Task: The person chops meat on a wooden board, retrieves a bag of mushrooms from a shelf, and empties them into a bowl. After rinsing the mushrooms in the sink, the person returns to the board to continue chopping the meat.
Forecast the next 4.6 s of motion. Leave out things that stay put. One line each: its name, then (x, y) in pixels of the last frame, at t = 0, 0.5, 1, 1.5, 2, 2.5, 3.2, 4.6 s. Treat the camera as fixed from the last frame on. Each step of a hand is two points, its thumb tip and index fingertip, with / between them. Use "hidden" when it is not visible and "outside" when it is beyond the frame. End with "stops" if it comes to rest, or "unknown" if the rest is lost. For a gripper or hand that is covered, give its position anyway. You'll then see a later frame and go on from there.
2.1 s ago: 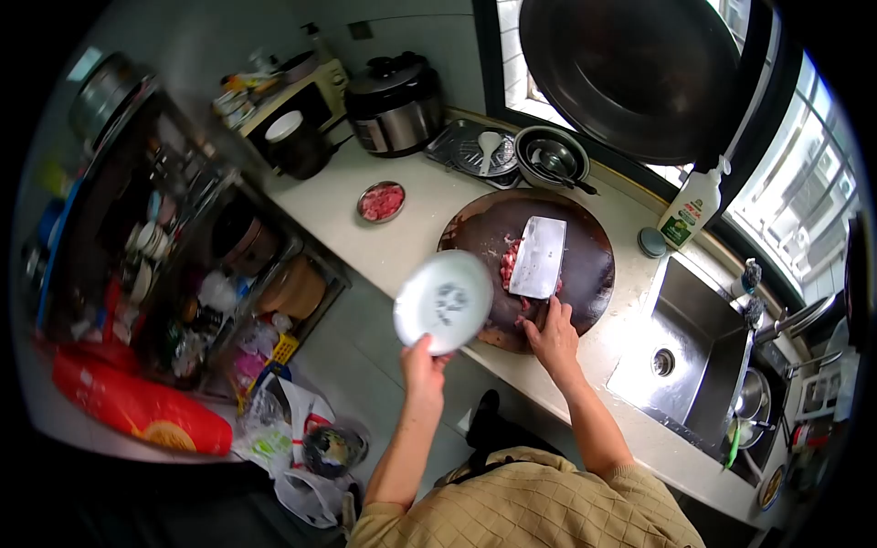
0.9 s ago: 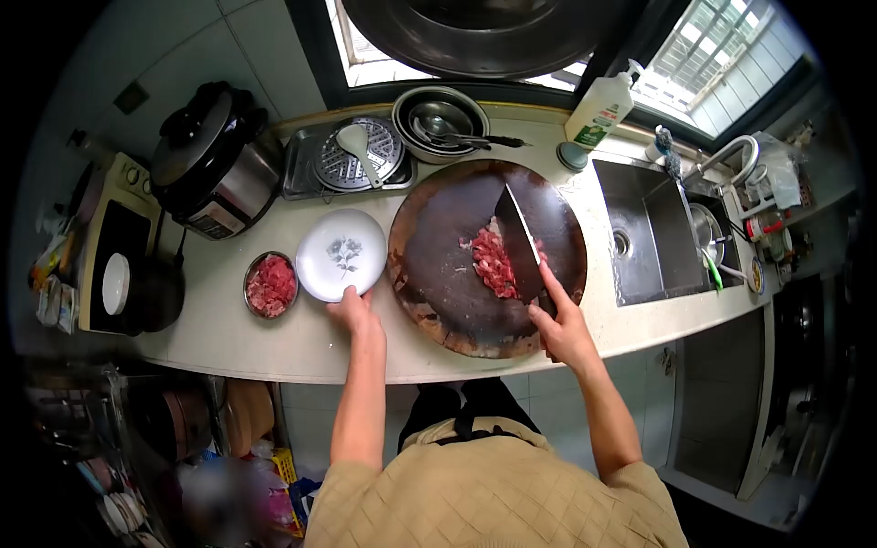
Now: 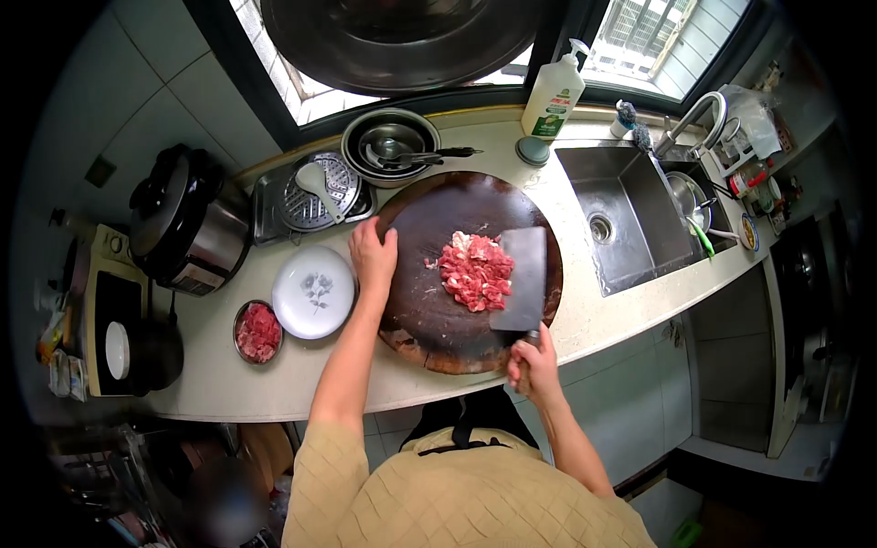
cleaver with wooden handle: (519, 282) (475, 250) (474, 258) (481, 266) (522, 240) (492, 275) (483, 268) (474, 273)
pile of chopped meat: (474, 271) (472, 291) (472, 291) (472, 291) (472, 291) (489, 304) (468, 299) (468, 299)
left hand: (392, 232)/(376, 218) (394, 253)/(372, 239) (401, 319)/(388, 300) (401, 321)/(390, 303) (401, 321)/(396, 304) (468, 279)/(453, 274) (468, 358)/(456, 352) (422, 330)/(416, 322)
right hand: (518, 345)/(526, 317) (514, 351)/(518, 299) (506, 336)/(507, 293) (524, 329)/(517, 290) (564, 277)/(553, 275) (554, 295)/(540, 283) (540, 333)/(526, 299) (535, 350)/(527, 313)

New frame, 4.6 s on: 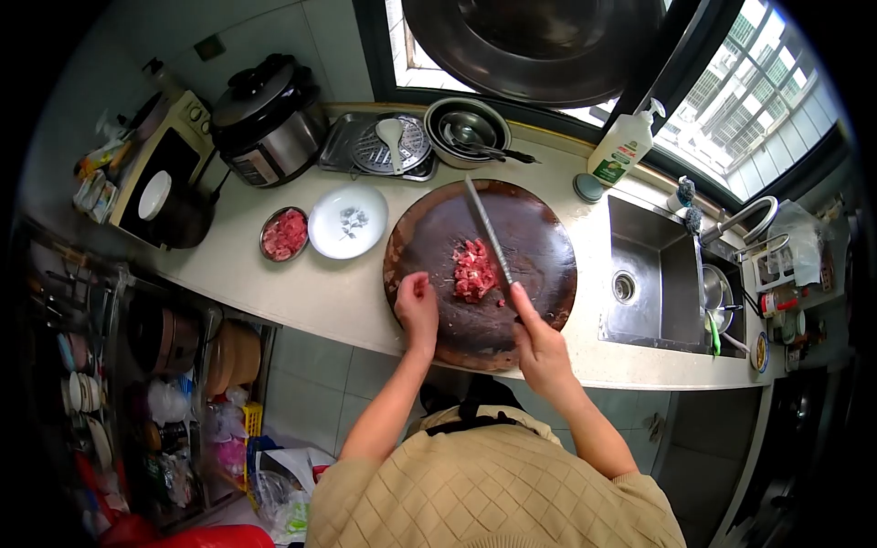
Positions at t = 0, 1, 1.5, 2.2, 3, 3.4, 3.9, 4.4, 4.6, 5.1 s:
cleaver with wooden handle: (488, 233) (517, 231) (512, 249) hidden hidden hidden hidden hidden hidden hidden
clear plastic bag of dried mushrooms: hidden hidden hidden hidden hidden hidden hidden (150, 500) (166, 494) (173, 491)
left hand: (426, 284)/(424, 275) (433, 335)/(426, 313) (351, 373)/(338, 363) (230, 482)/(227, 482) (229, 491)/(229, 491) (164, 488)/(160, 489) (162, 484)/(161, 487) (155, 510)/(155, 513) (161, 504)/(159, 506) (179, 486)/(178, 482)
right hand: (514, 326)/(518, 284) (542, 287)/(529, 270) (513, 273)/(520, 270) (180, 476)/(178, 473) (120, 461)/(123, 465) (121, 454)/(124, 458) (132, 443)/(137, 447) (153, 462)/(159, 467) (161, 471)/(164, 472) (147, 468)/(143, 465)

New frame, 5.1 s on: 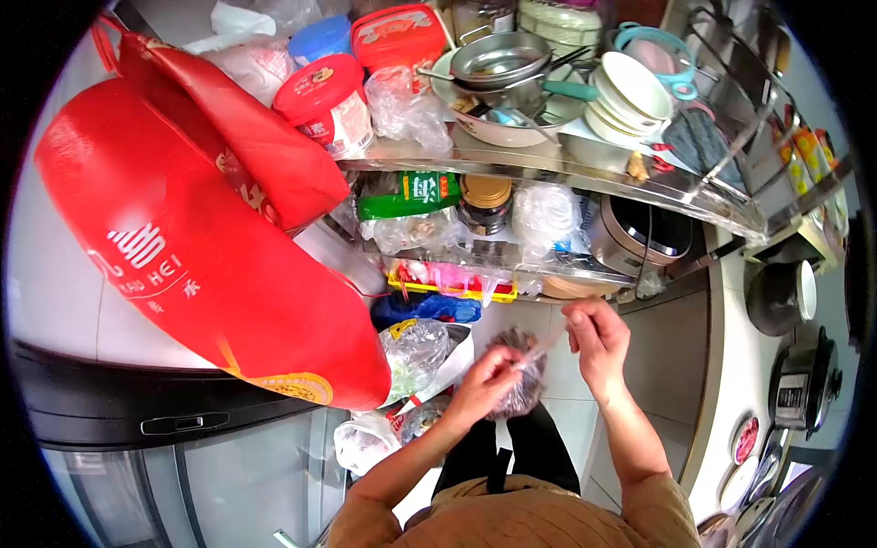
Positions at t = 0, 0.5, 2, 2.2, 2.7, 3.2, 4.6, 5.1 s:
clear plastic bag of dried mushrooms: (515, 374) (615, 490) outside outside outside (706, 522) (709, 512) (709, 512)
left hand: (518, 374)/(519, 362) (643, 498)/(642, 489) outside outside outside outside/(720, 538) (613, 525)/(624, 521) (595, 530)/(604, 522)
right hand: (564, 324)/(562, 309) (650, 501)/(652, 497) outside outside unknown

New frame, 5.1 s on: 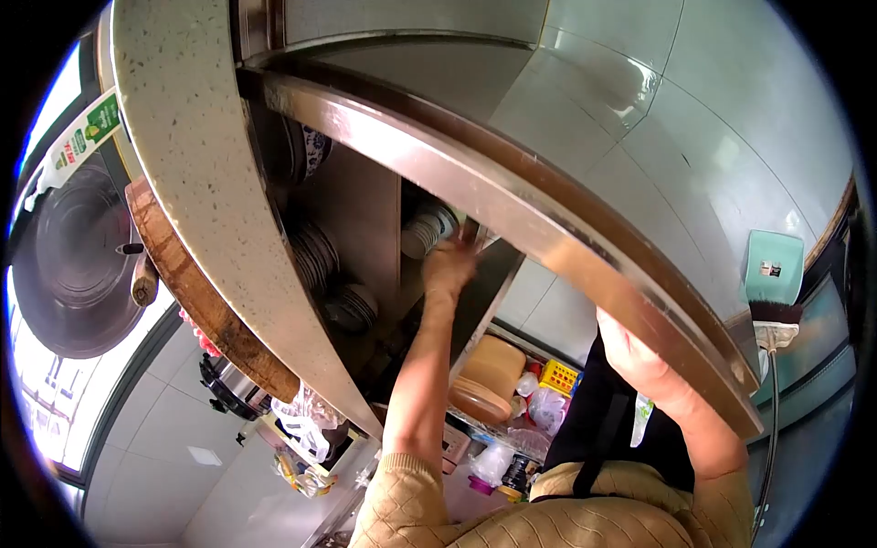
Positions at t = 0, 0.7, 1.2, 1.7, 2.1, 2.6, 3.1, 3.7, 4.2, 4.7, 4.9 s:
clear plastic bag of dried mushrooms: (310, 419) (310, 419) (310, 419) (310, 419) (310, 419) (310, 419) (294, 411) (274, 431) (274, 477) (271, 485) (265, 494)
metal-edged cabinet door: (528, 212) (532, 193) (558, 170) (408, 243) (445, 298) hidden hidden hidden hidden hidden hidden
white bowl with red flowers: hidden hidden hidden (456, 247) (447, 449) (304, 467) (301, 413) (339, 392) (307, 403) (280, 437) (280, 437)
left hand: (479, 245)/(460, 234) (286, 140)/(275, 143) (294, 177)/(284, 176) (454, 350)/(442, 348) (430, 529)/(413, 526) (334, 546)/(297, 546) (300, 420)/(287, 416) (263, 431)/(257, 429) (259, 475)/(255, 473) (257, 490)/(249, 488) (255, 507)/(243, 504)
right hand: (584, 297)/(582, 270) (598, 277)/(598, 252) (598, 287)/(595, 263) (503, 475)/(464, 468) (493, 468)/(545, 389) outside/(279, 519) (251, 475)/(250, 451) (317, 434)/(315, 421) (286, 432)/(252, 418) (248, 464)/(247, 461) (242, 465)/(242, 463)

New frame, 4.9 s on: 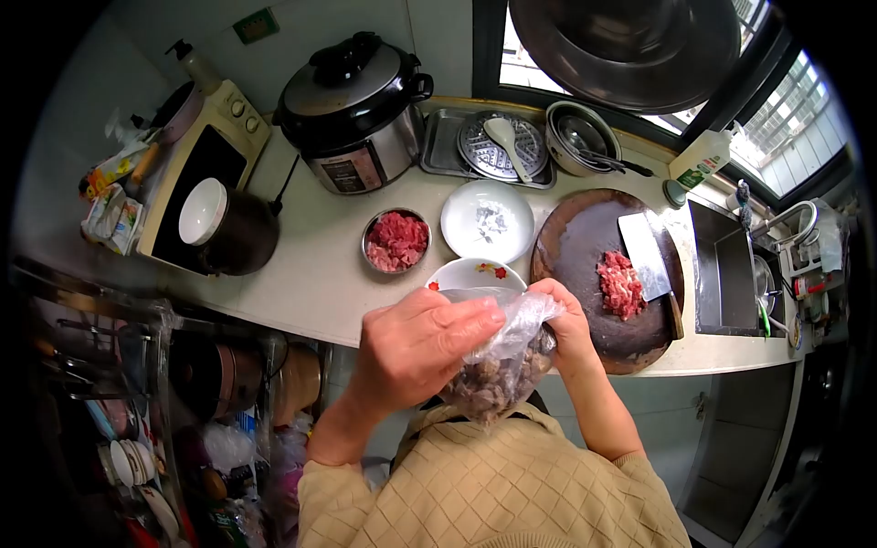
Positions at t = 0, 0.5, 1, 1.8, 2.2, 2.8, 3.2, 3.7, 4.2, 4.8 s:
clear plastic bag of dried mushrooms: (499, 356) (490, 342) (505, 356) (522, 365) (513, 357) (514, 365) (523, 357) (516, 359) (514, 370) (511, 369)
left hand: (481, 346)/(495, 317) (484, 351)/(478, 322) (492, 352)/(500, 334) (503, 359)/(513, 336) (497, 353)/(510, 333) (493, 346)/(511, 338) (496, 350)/(515, 338) (499, 353)/(512, 339) (498, 346)/(514, 342) (487, 348)/(500, 342)
right hand: (534, 303)/(528, 296) (515, 309)/(508, 297) (515, 317)/(508, 305) (542, 324)/(530, 306) (546, 320)/(540, 319) (531, 320)/(519, 291) (546, 316)/(533, 303) (536, 313)/(526, 302) (518, 325)/(517, 308) (530, 326)/(522, 321)

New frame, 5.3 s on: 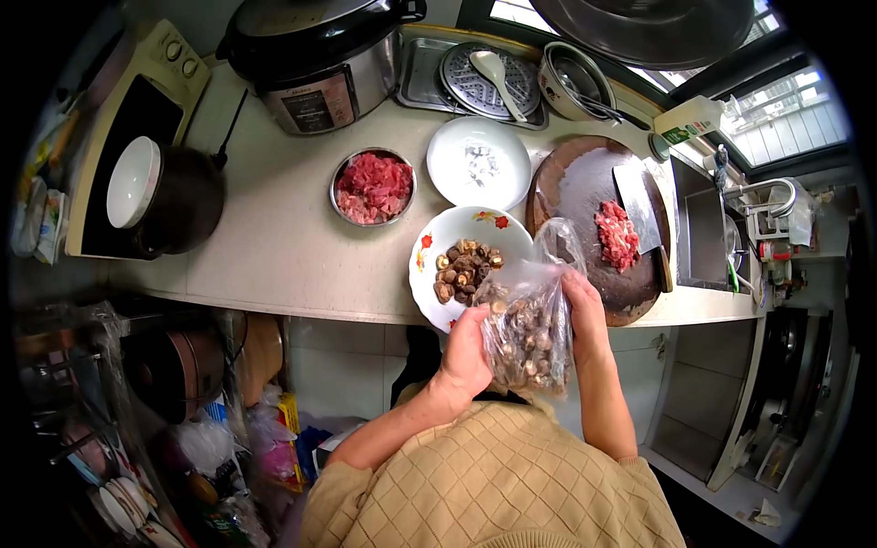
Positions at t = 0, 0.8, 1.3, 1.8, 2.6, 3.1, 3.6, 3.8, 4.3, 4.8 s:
clear plastic bag of dried mushrooms: (529, 322) (517, 327) (513, 335) (515, 317) (529, 314) (536, 311) (535, 315) (532, 320) (525, 317) (524, 315)
left hand: (490, 309)/(517, 297) (474, 289)/(505, 285) (496, 305)/(499, 291) (492, 303)/(492, 302) (505, 314)/(497, 294) (532, 328)/(501, 279) (512, 312)/(513, 292) (521, 315)/(520, 294) (518, 309)/(508, 288) (501, 302)/(513, 292)
right hand: (563, 275)/(549, 270) (544, 286)/(532, 288) (514, 304)/(511, 294) (525, 279)/(513, 281) (555, 283)/(539, 273) (565, 285)/(546, 266) (559, 290)/(545, 270) (545, 307)/(540, 272) (534, 302)/(526, 285) (529, 281)/(520, 283)

